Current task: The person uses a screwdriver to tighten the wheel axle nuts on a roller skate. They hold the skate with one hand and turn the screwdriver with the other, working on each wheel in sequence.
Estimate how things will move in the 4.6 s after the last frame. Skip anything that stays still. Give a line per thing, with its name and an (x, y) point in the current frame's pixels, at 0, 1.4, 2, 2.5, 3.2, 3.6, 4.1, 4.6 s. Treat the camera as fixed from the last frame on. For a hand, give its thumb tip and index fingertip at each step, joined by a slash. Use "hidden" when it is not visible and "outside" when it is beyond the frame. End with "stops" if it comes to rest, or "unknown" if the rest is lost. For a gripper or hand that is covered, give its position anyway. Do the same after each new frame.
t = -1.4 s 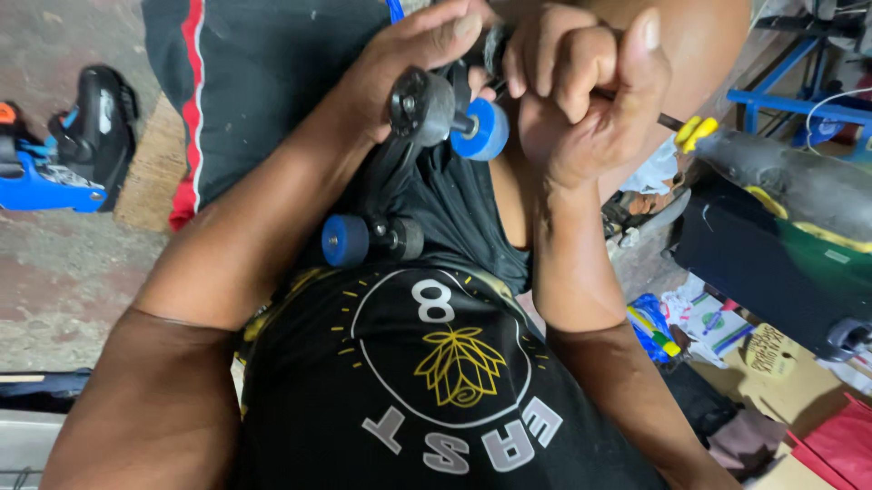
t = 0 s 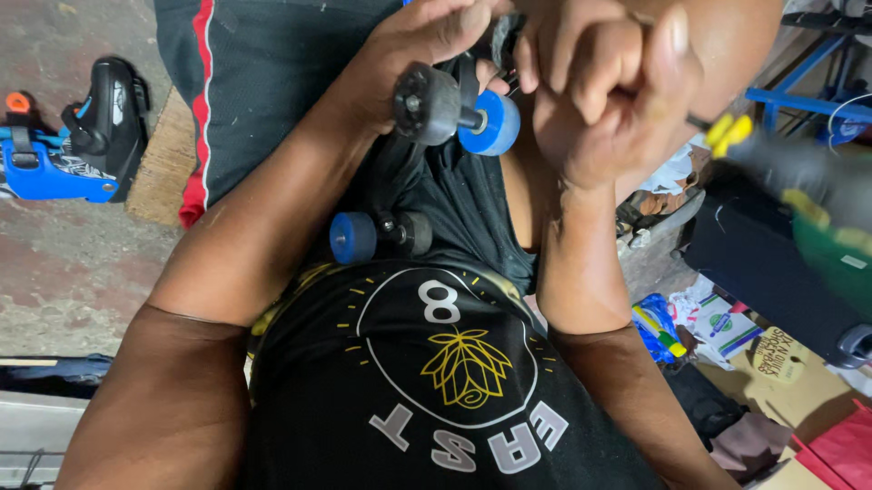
black roller skate chassis with blue and black wheels: (406, 161) (408, 152) (411, 156) (421, 155) (415, 163) (416, 167) (418, 154) (457, 160)
yellow and black screwdriver: (726, 133) outside (848, 9) outside (722, 196) (725, 106) (767, 223) (868, 237)
left hand: (471, 5)/(514, 22) (447, 8)/(493, 20) (466, 20)/(502, 51) (486, 25)/(512, 57) (488, 20)/(508, 59) (484, 43)/(496, 66) (485, 27)/(497, 40) (496, 26)/(527, 57)
right hand: (676, 52)/(585, 120) (460, 67)/(489, 18) (722, 49)/(669, 48) (862, 122)/(699, 153) (653, 169)/(619, 150) (678, 33)/(605, 96) (813, 137)/(656, 164) outside/(742, 204)

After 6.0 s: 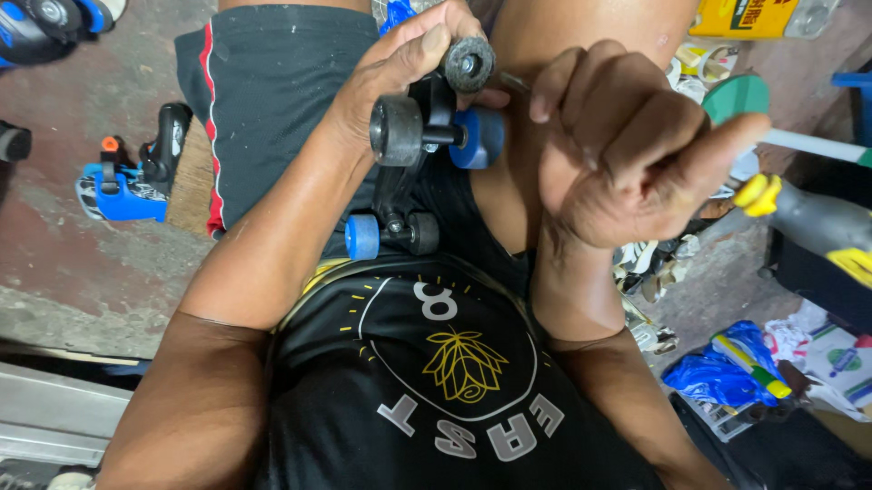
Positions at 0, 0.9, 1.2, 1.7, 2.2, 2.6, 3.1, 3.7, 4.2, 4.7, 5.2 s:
black roller skate chassis with blue and black wheels: (409, 166) (407, 169) (412, 177) (425, 188) (481, 178) (460, 176) (443, 158) (403, 124) (428, 171) (438, 162) (439, 159)
yellow and black screwdriver: (758, 195) (689, 127) (689, 113) (753, 257) (588, 76) (555, 70) (535, 50) (757, 54) (836, 243) (753, 164) (722, 129)
left hand: (435, 32)/(471, 62) (457, 41)/(486, 59) (462, 58)/(488, 74) (493, 98)/(505, 91) (502, 154)/(496, 97) (484, 116)/(483, 55) (454, 76)/(461, 14) (421, 70)/(434, 15) (427, 53)/(482, 53) (452, 37)/(494, 47) (444, 35)/(488, 42)
right hand: (777, 135)/(613, 184) (646, 56)/(573, 125) (633, 28)/(578, 106) (738, 167)/(662, 183) (541, 163)/(558, 69) (521, 134)/(514, 102) (501, 108)/(493, 92) (714, 72)/(641, 119) outside/(664, 212) (763, 110)/(610, 146) (598, 96)/(580, 96)

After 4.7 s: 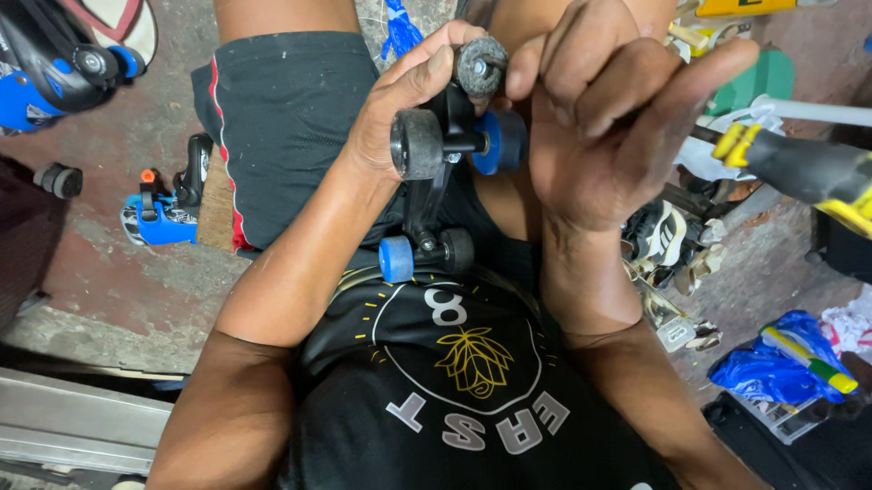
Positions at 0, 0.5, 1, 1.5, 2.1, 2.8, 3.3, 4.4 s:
black roller skate chassis with blue and black wheels: (439, 170) (441, 167) (435, 185) (430, 172) (432, 173) (423, 194) (413, 184) (409, 194)
yellow and black screwdriver: (736, 144) (707, 113) (642, 118) (768, 172) (671, 119) (625, 138) (744, 211) (620, 161)
left hand: (439, 53)/(483, 57) (434, 52)/(480, 52) (435, 75)/(470, 70) (423, 60)/(456, 73) (425, 61)/(459, 81) (416, 92)/(443, 77) (399, 72)/(435, 57) (412, 91)/(441, 92)
right hand: (737, 92)/(596, 140) (577, 93)/(566, 95) (530, 90)/(521, 95) (705, 122)/(629, 133) (543, 74)/(553, 78) (508, 126)/(526, 128) (690, 148)/(625, 146) (490, 101)/(502, 107)

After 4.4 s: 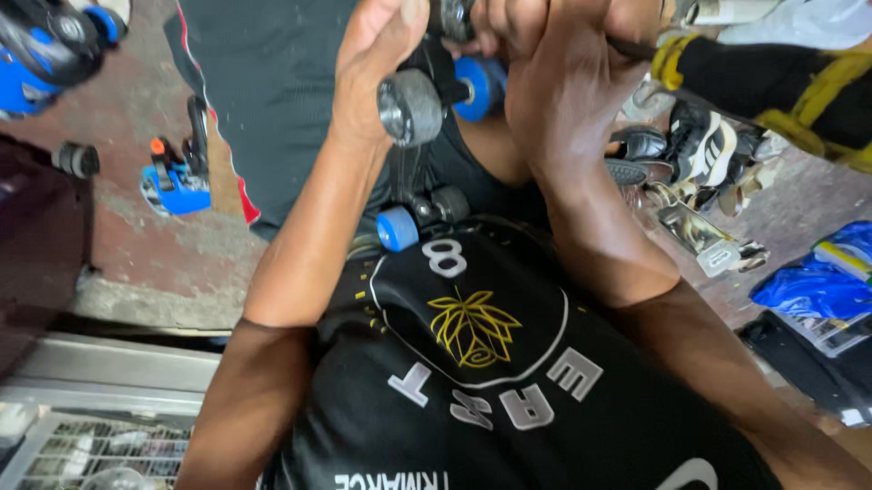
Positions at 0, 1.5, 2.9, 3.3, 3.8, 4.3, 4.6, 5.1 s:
black roller skate chassis with blue and black wheels: (420, 133) (409, 118) (407, 116) (410, 116) (412, 110) (411, 107) (411, 107) (421, 117)
yellow and black screwdriver: (673, 61) outside outside outside outside outside (694, 14) outside
left hand: (408, 3)/(443, 0) outside outside outside outside outside outside outside
right hand: (505, 4)/(521, 8) (405, 35)/outside (393, 31)/outside (406, 35)/(444, 5) outside/(670, 14) outside/(571, 24) outside/(571, 0) outside

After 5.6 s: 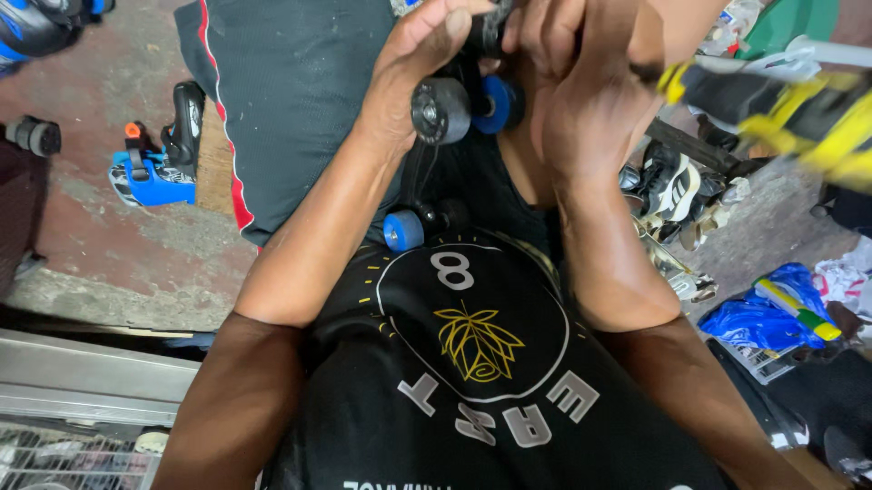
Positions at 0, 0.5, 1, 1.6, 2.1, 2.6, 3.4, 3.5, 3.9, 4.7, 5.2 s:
black roller skate chassis with blue and black wheels: (433, 142) (432, 133) (433, 130) (432, 149) (447, 136) (433, 136) (402, 116) (408, 115) (417, 115) (417, 116) (425, 114)
yellow and black screwdriver: (674, 83) (697, 67) (731, 43) (696, 77) (684, 69) (699, 44) outside (482, 9) outside outside outside
left hand: (456, 25)/(494, 26) outside outside (454, 24)/(493, 16) outside outside outside outside outside outside outside
right hand: (576, 33)/(590, 12) (830, 22)/(714, 58) outside/(599, 46) outside/(593, 22) outside/(584, 61) outside/(583, 29) (427, 44)/outside (410, 46)/outside (425, 25)/outside (421, 25)/outside outside

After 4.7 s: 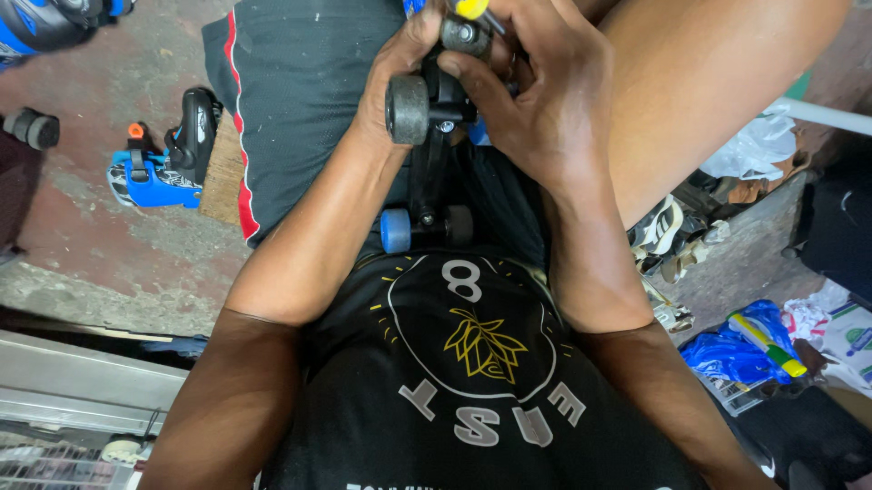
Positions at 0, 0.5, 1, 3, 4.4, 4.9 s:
black roller skate chassis with blue and black wheels: (436, 139) (442, 138) (449, 137) (452, 150) (450, 167) (440, 163)
yellow and black screwdriver: (473, 8) (618, 28) (767, 48) (679, 119) (679, 78) (736, 124)
left hand: outside/(490, 4) outside/(497, 20) outside/(509, 8) outside/(518, 9) (494, 55)/(507, 42) (451, 38)/(502, 35)
right hand: (449, 58)/(482, 13) (631, 6)/(605, 47) (739, 7)/(652, 36) (743, 25)/(667, 4) (629, 1)/(575, 75) (745, 55)/(615, 126)

